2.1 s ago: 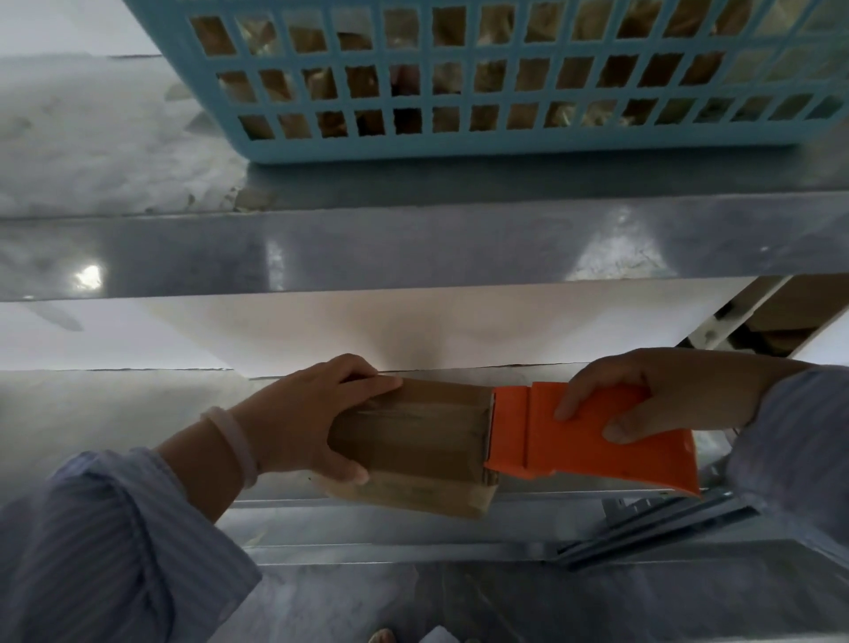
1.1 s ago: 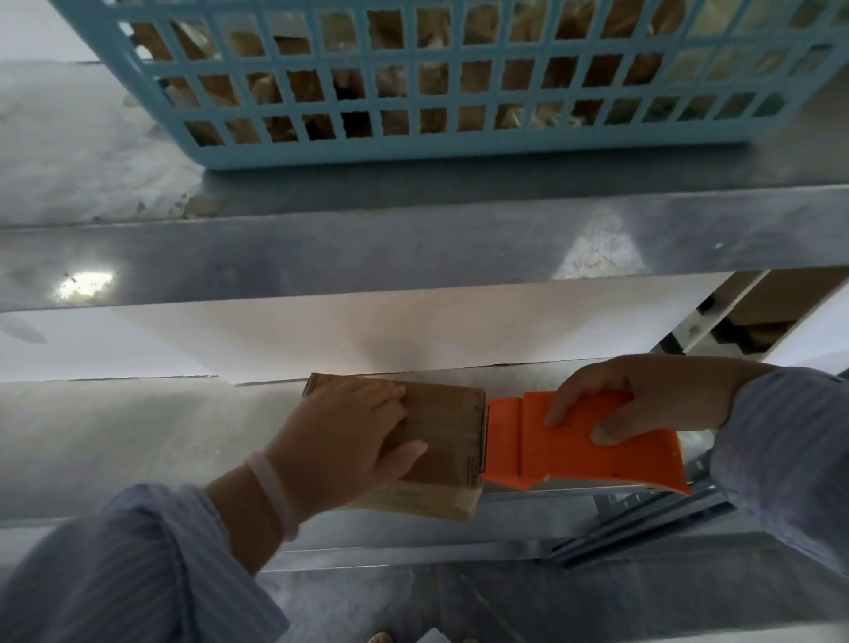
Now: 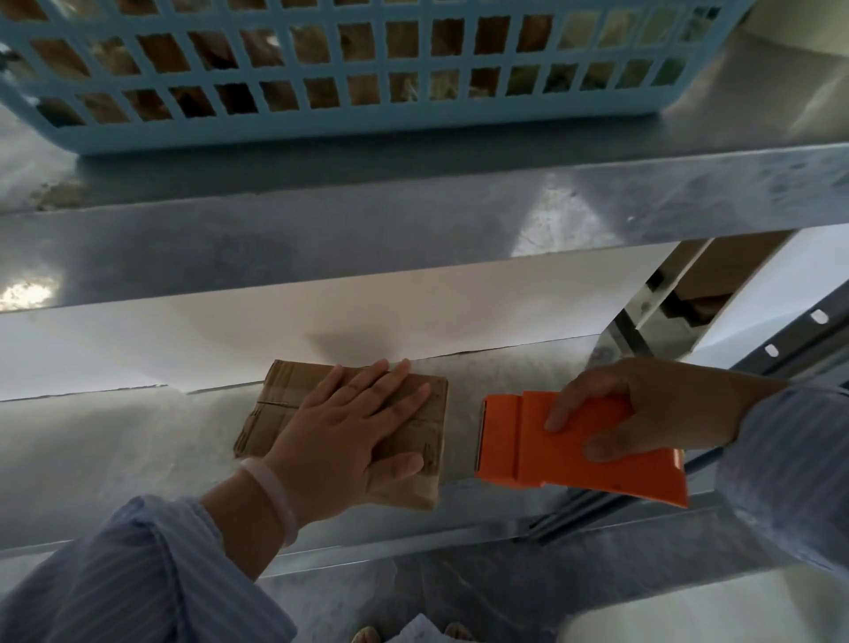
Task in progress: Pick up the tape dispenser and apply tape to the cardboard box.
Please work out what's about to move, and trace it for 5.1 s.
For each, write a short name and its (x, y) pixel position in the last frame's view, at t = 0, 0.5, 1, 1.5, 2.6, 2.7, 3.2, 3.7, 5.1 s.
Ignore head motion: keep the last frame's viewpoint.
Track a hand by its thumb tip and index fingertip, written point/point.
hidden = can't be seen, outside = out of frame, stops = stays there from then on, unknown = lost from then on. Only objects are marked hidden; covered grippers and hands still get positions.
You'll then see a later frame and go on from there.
orange tape dispenser: (580, 445) (555, 488) (541, 472) (506, 480) (492, 486) (487, 473) (496, 443) (504, 469) (570, 414)
left hand: (419, 449)/(421, 389) (419, 449)/(421, 391) (420, 449)/(426, 383) (419, 452)/(430, 380) (427, 440)/(435, 367) (426, 441)/(435, 367) (425, 438)/(436, 363) (429, 437)/(435, 364) (434, 438)/(433, 380)
right hand: (578, 455)/(542, 421) (541, 502)/(516, 471) (516, 492)/(493, 448) (485, 488)/(475, 444) (465, 462)/(456, 440) (462, 448)/(453, 432) (476, 426)/(463, 419) (479, 447)/(472, 433) (531, 407)/(518, 398)

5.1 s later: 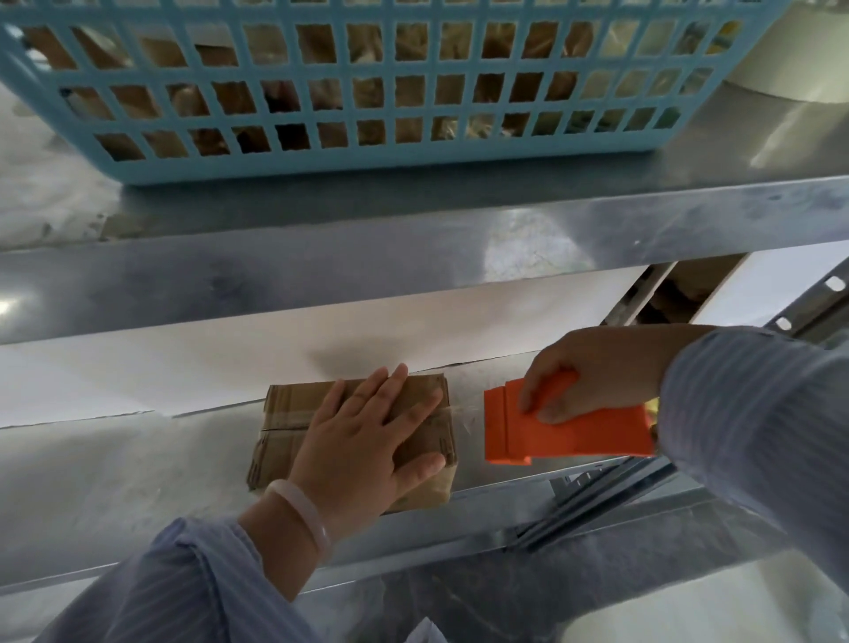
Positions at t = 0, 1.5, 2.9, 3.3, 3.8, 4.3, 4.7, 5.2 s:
orange tape dispenser: (570, 422) (552, 376) (543, 391) stops
left hand: (437, 450)/(432, 393) (435, 448)/(432, 396) (440, 451)/(415, 373) (440, 457)/(416, 365) (441, 450)/(418, 374) (444, 453)/(420, 366) (441, 450)/(418, 381) (405, 406)/(382, 336)
right hand: (531, 416)/(518, 407) (568, 418)/(527, 367) (474, 402)/(470, 407) (487, 416)/(474, 418) (480, 403)/(470, 408) (467, 406)/(472, 420) (442, 407)/(437, 430) (444, 380)/(444, 388)

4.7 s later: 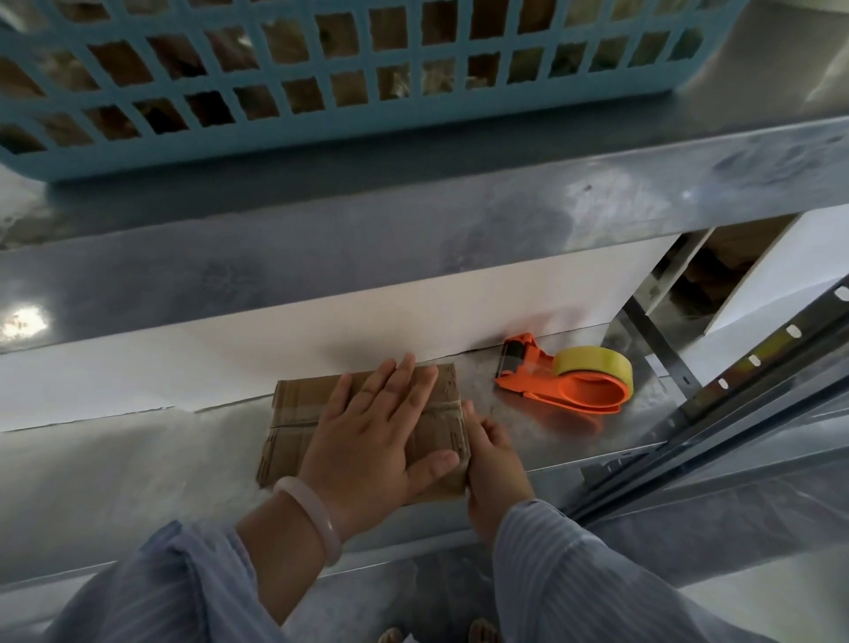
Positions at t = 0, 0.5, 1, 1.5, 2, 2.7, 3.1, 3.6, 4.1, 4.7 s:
brown cardboard box: (366, 435) (364, 441) (370, 441) (367, 442) (356, 443) (360, 442) (375, 438) (381, 439) (377, 442) (385, 442)
left hand: (452, 444)/(428, 371) (412, 399)/(385, 327) (343, 401)/(272, 364) (289, 396)/(292, 374) (341, 473)/(323, 364) (336, 475)/(321, 365) (343, 468)/(327, 374) (336, 410)/(328, 376) (299, 392)/(292, 364) (350, 437)/(311, 383)
right hand: (455, 397)/(452, 420) (455, 370)/(457, 377) (397, 394)/(419, 393) (438, 383)/(422, 395) (376, 455)/(401, 354) (397, 451)/(397, 405) (409, 377)/(450, 356) (413, 391)/(435, 378) (439, 379)/(447, 363) (452, 462)/(465, 463)

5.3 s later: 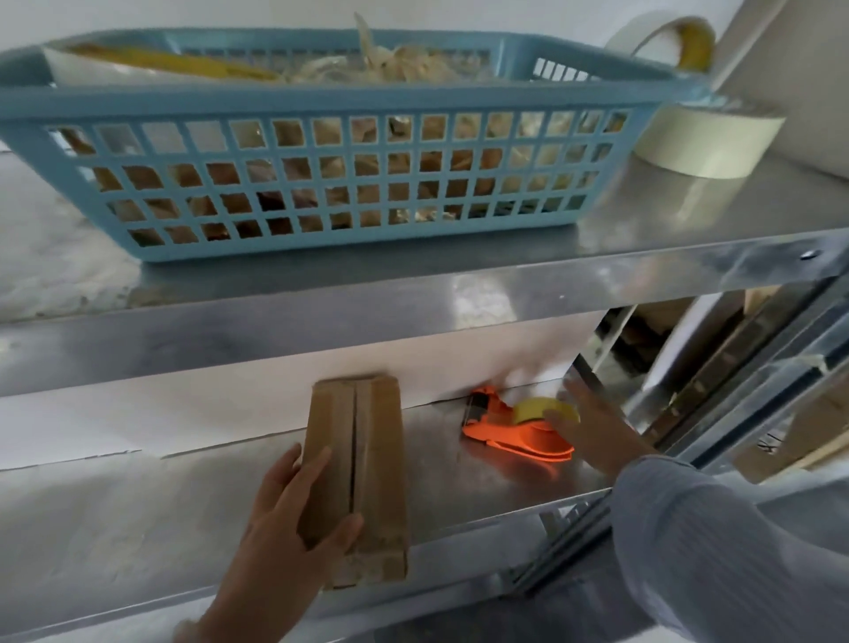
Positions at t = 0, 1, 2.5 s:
orange tape dispenser: (521, 427) (499, 430) (532, 506)
left hand: (358, 519)/(330, 445) (517, 439)/(518, 442) (438, 404)/(479, 423)
right hand: (542, 413)/(562, 380) (498, 493)/(531, 468) (573, 527)/(517, 457)

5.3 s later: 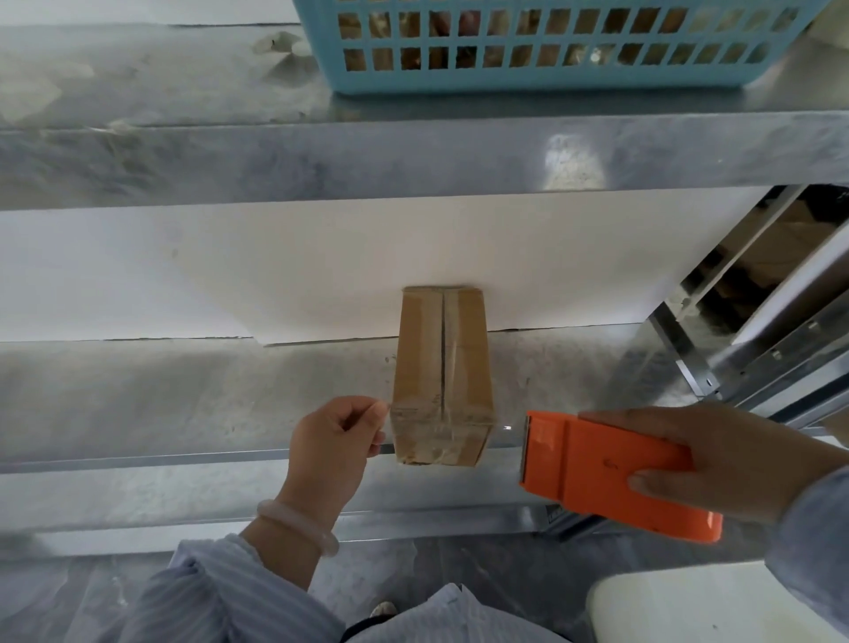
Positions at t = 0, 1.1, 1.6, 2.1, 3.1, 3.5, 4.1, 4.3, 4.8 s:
orange tape dispenser: hidden hidden (592, 444) (597, 444) (607, 445) (619, 469) (601, 459) (577, 440) (606, 389)

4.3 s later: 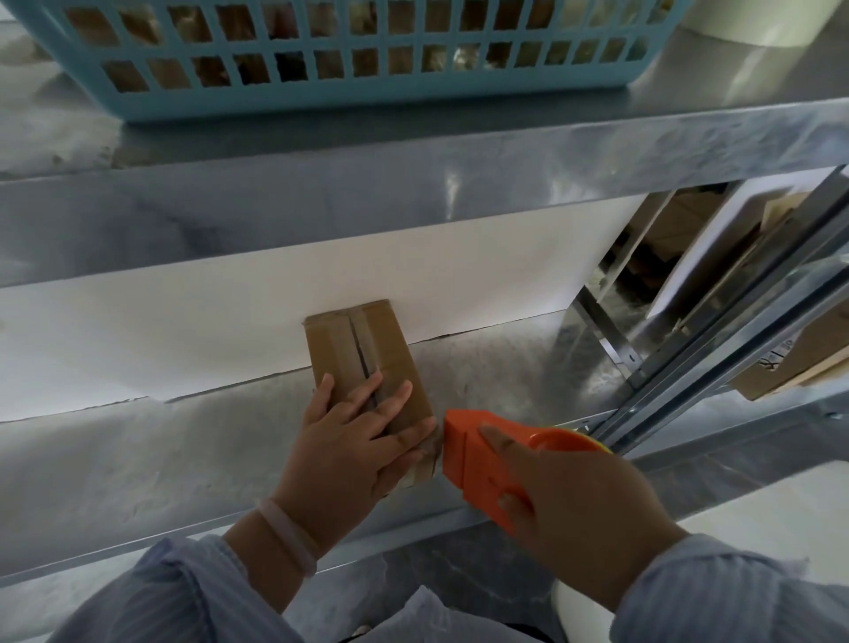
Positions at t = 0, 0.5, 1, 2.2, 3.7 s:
orange tape dispenser: (515, 471) (537, 407) (539, 360) (536, 374) (536, 374)
left hand: (414, 444)/(424, 420) (415, 449)/(427, 423) (415, 449)/(424, 426) (418, 447)/(421, 412) (402, 431)/(407, 394)
right hand: (489, 482)/(467, 401) (516, 416)/(502, 351) (540, 411)/(520, 347) (595, 352)/(590, 354) (447, 403)/(427, 391)

